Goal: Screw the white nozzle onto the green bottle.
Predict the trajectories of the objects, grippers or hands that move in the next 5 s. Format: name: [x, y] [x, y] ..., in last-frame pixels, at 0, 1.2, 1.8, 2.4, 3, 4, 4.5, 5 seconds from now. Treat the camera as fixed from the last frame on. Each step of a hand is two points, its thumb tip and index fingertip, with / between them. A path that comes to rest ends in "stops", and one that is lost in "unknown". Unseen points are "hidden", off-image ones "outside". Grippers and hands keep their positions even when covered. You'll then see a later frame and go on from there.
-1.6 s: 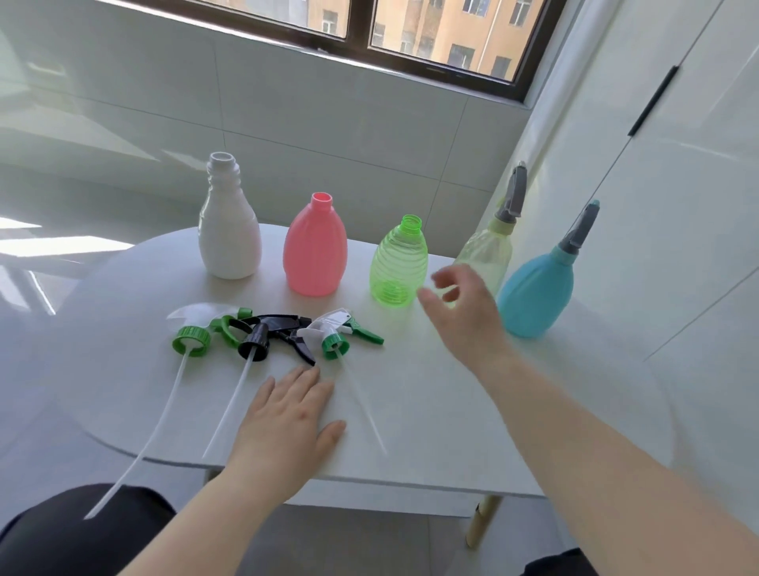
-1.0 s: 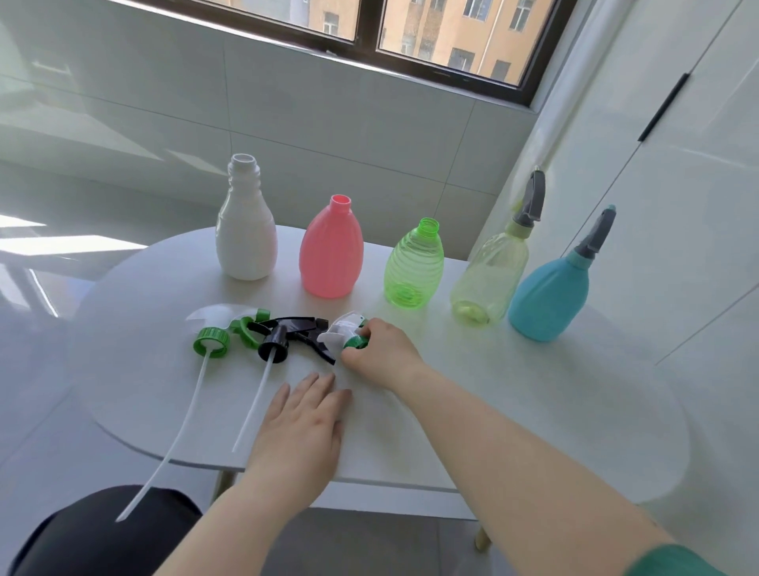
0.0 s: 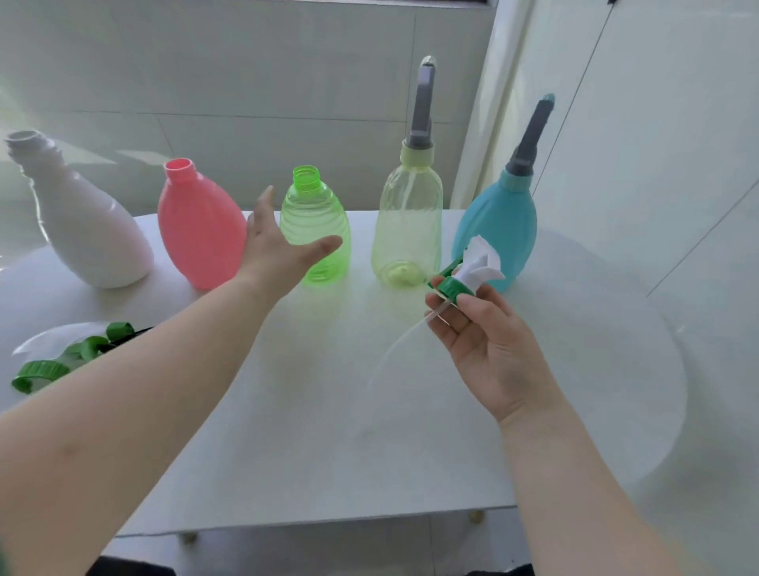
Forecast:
green ribbed bottle: [315, 228] [268, 378] [264, 379] [262, 384] [261, 388] [278, 374] [272, 378] [283, 370]
white nozzle with dark green trigger: [473, 267] [549, 123] [405, 99] [219, 257] [243, 267] [231, 262] [246, 258] [248, 260]
left hand: [334, 235]/[269, 182] [282, 413]/[244, 318] [283, 422]/[237, 316] [277, 419]/[234, 316] [286, 412]/[223, 322] [277, 421]/[245, 314] [283, 416]/[246, 313] [285, 415]/[250, 309]
right hand: [450, 297]/[450, 278] [522, 146]/[506, 134] [375, 155]/[357, 137] [224, 325]/[201, 285] [202, 329]/[209, 317] [211, 330]/[192, 299] [217, 324]/[234, 294] [251, 323]/[237, 311]

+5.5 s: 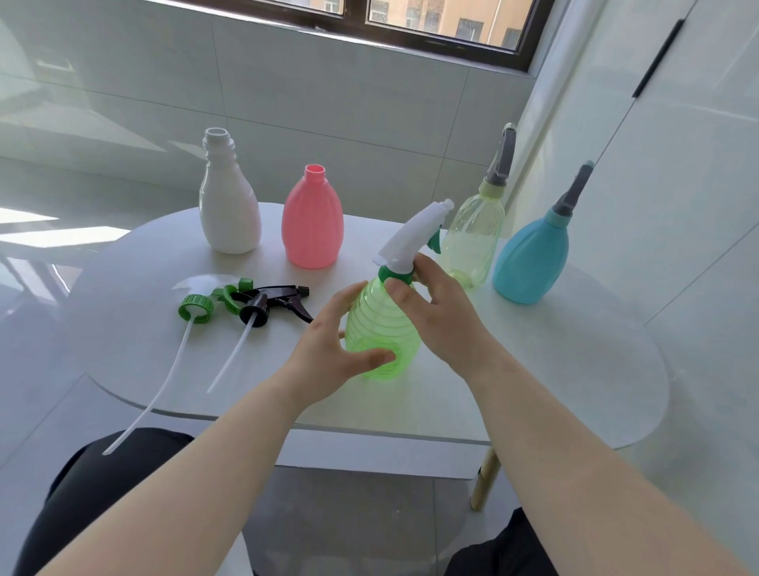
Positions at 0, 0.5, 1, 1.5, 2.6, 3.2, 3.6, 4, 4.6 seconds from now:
green ribbed bottle: [382, 328] [377, 329] [374, 328] [375, 329] [376, 324] [388, 332] [388, 326] [400, 329] [393, 334]
white nozzle with dark green trigger: [410, 241] [413, 239] [412, 244] [413, 246] [414, 244] [417, 248] [422, 243] [436, 241] [428, 244]
left hand: [390, 354]/[373, 281] [391, 354]/[373, 284] [394, 353]/[374, 281] [391, 354]/[372, 282] [393, 352]/[374, 278] [399, 375]/[383, 294] [415, 362]/[383, 301] [413, 379]/[386, 308] [412, 378]/[358, 290]
right hand: [382, 277]/[378, 263] [368, 282]/[390, 260] [366, 274]/[392, 265] [374, 281]/[392, 268] [374, 272]/[395, 254] [381, 300]/[376, 275] [375, 274]/[374, 277] [389, 280]/[401, 285] [390, 280]/[402, 264]

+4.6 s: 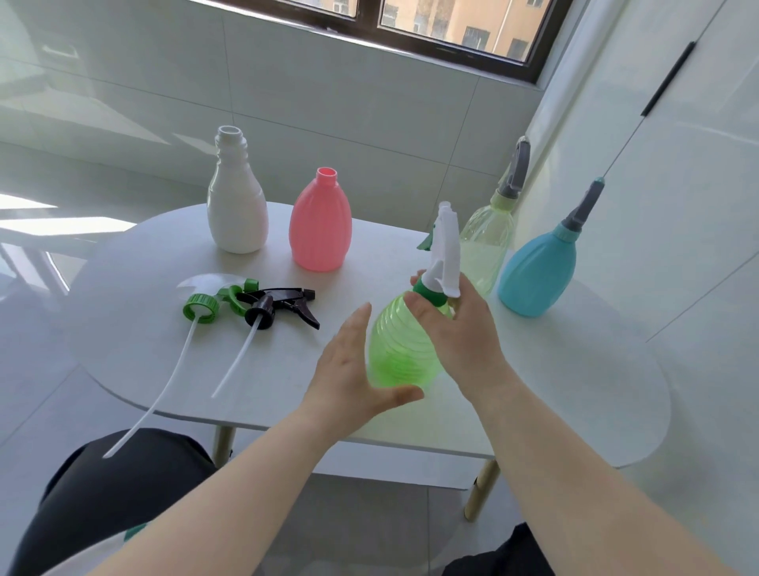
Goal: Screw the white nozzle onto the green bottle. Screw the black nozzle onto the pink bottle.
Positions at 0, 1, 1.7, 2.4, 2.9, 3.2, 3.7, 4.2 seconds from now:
green ribbed bottle: [403, 344] [408, 258] [414, 249] stops
white nozzle with dark green trigger: [442, 255] [437, 184] stops
black spray nozzle: [279, 302] [279, 302] [279, 302] [262, 293] [361, 227] [431, 246] [463, 276] [476, 283]
pink bottle: [320, 224] [320, 224] [320, 224] [320, 224] [320, 224] [320, 224] [320, 224] [336, 283]
left hand: [418, 389]/[367, 297] [371, 366]/[361, 323] [242, 312]/[263, 287] [166, 320]/[156, 284] [189, 286]/[186, 265] [312, 244]/[280, 197] [352, 225]/[299, 167] [355, 291]/[313, 225]
right hand: [402, 289]/[415, 274] [405, 209]/[423, 199] [374, 224]/[388, 217] [253, 318]/[263, 315] [355, 249]/[352, 248] [433, 270]/[419, 262] [450, 300]/[441, 288] [455, 305]/[452, 295]

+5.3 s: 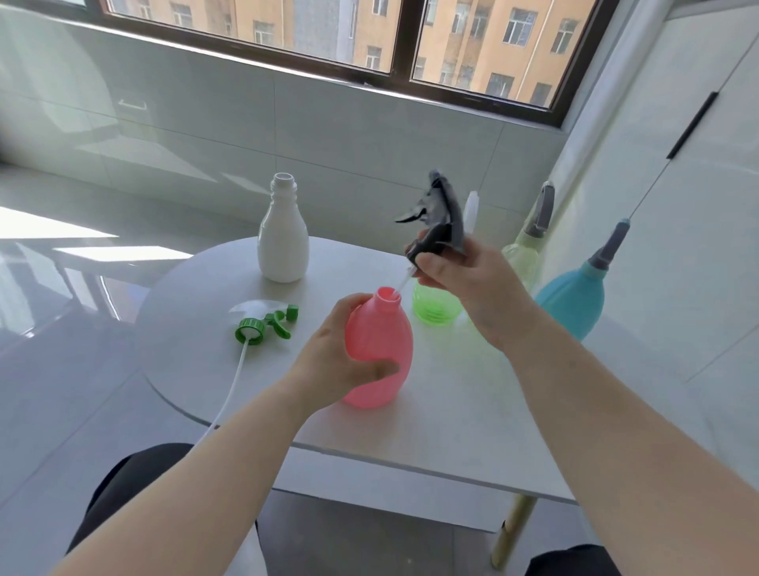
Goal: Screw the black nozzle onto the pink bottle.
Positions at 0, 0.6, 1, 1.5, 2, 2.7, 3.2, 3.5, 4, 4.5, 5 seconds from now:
black spray nozzle: [436, 219] [391, 260] [402, 270] [419, 270] [415, 274] [393, 260] [394, 258] [397, 264] [405, 257] [403, 257] [389, 204]
pink bottle: [379, 349] [381, 351] [378, 353] [379, 349] [384, 350] [383, 351] [384, 351] [389, 356] [388, 350] [393, 352] [377, 285]
left hand: [396, 365]/[375, 298] [394, 368]/[373, 294] [396, 376]/[368, 303] [397, 376]/[377, 303] [393, 377]/[380, 302] [397, 379]/[384, 302] [394, 380]/[378, 301] [396, 399]/[379, 312] [404, 387]/[376, 322] [398, 398]/[353, 312] [354, 380]/[341, 341]
right hand: [414, 259]/[413, 248] [377, 307]/[384, 289] [375, 309]/[377, 290] [381, 301]/[383, 288] [394, 307]/[392, 287] [381, 304]/[402, 280] [377, 303]/[385, 282] [381, 318]/[371, 286] [378, 287]/[389, 297] [383, 292]/[388, 278] [371, 230]/[380, 227]

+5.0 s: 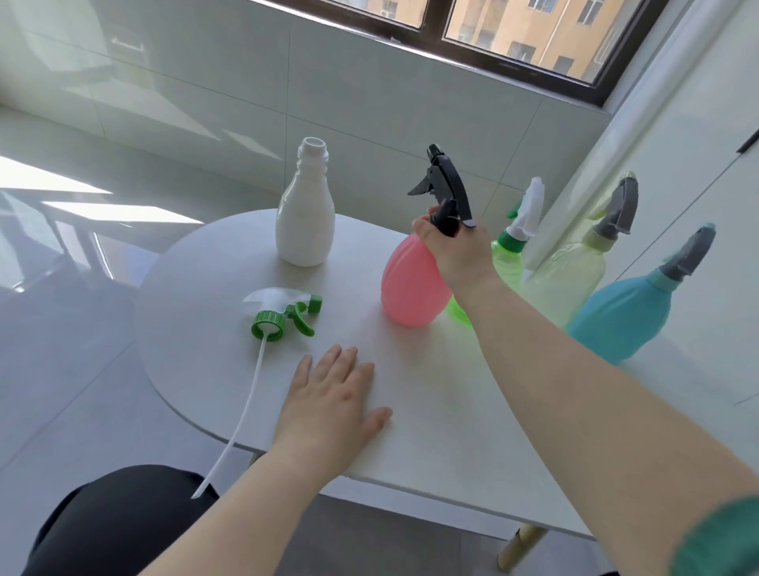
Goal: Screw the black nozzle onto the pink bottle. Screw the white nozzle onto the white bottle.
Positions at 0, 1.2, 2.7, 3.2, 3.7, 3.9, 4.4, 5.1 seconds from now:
translucent white nozzle with green collar: [279, 309] [279, 309] [325, 308] [437, 224] [696, 232] outside [638, 212] [456, 239]
white bottle: [305, 210] [305, 210] [305, 210] [316, 227] [346, 326] [366, 334] [425, 349] [405, 354]
left hand: [388, 392]/[372, 343] [386, 385]/[394, 339] [314, 222]/[256, 168] [340, 244]/[310, 198] [350, 372]/[330, 282] [373, 382]/[350, 290] [432, 401]/[428, 320] [423, 383]/[408, 316]
right hand: [418, 217]/[426, 213] [464, 241]/[497, 219] [344, 319]/[344, 302] [416, 270]/[433, 238] [617, 239]/[638, 227] [692, 231]/[714, 217] [566, 245]/[580, 227] [421, 301]/[420, 270]

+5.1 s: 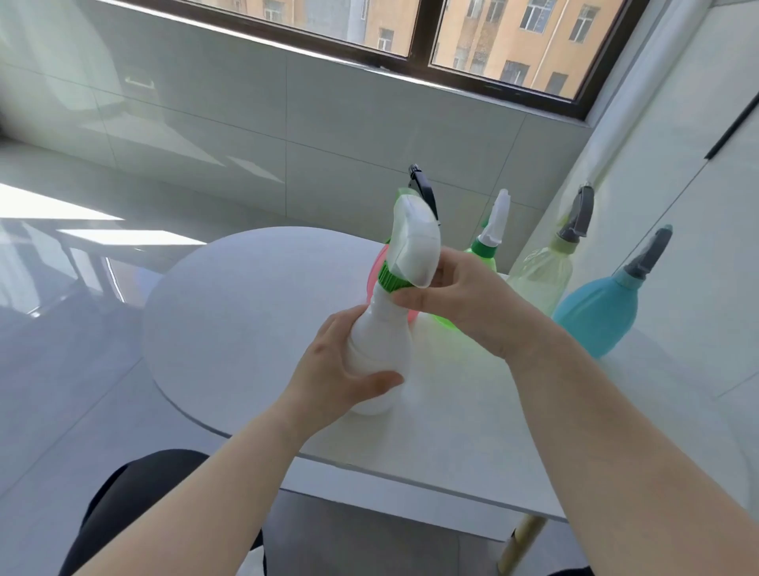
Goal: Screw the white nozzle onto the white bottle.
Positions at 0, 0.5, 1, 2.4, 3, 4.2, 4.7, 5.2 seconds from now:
translucent white nozzle with green collar: [412, 243] [419, 245] [421, 247] [442, 244] [437, 247] [426, 233] [431, 243] [439, 248]
white bottle: [379, 349] [382, 348] [382, 348] [398, 345] stops
left hand: [397, 376]/[379, 315] [401, 373]/[382, 315] [403, 369]/[381, 311] [422, 360]/[394, 298] [417, 365]/[397, 302] stops
right hand: [386, 299]/[382, 272] [387, 291]/[383, 267] [377, 292]/[400, 253] [388, 284]/[419, 263] [401, 248]/[389, 227] [434, 263]/[410, 223] [456, 219]/[382, 228] [460, 211]/[384, 210]

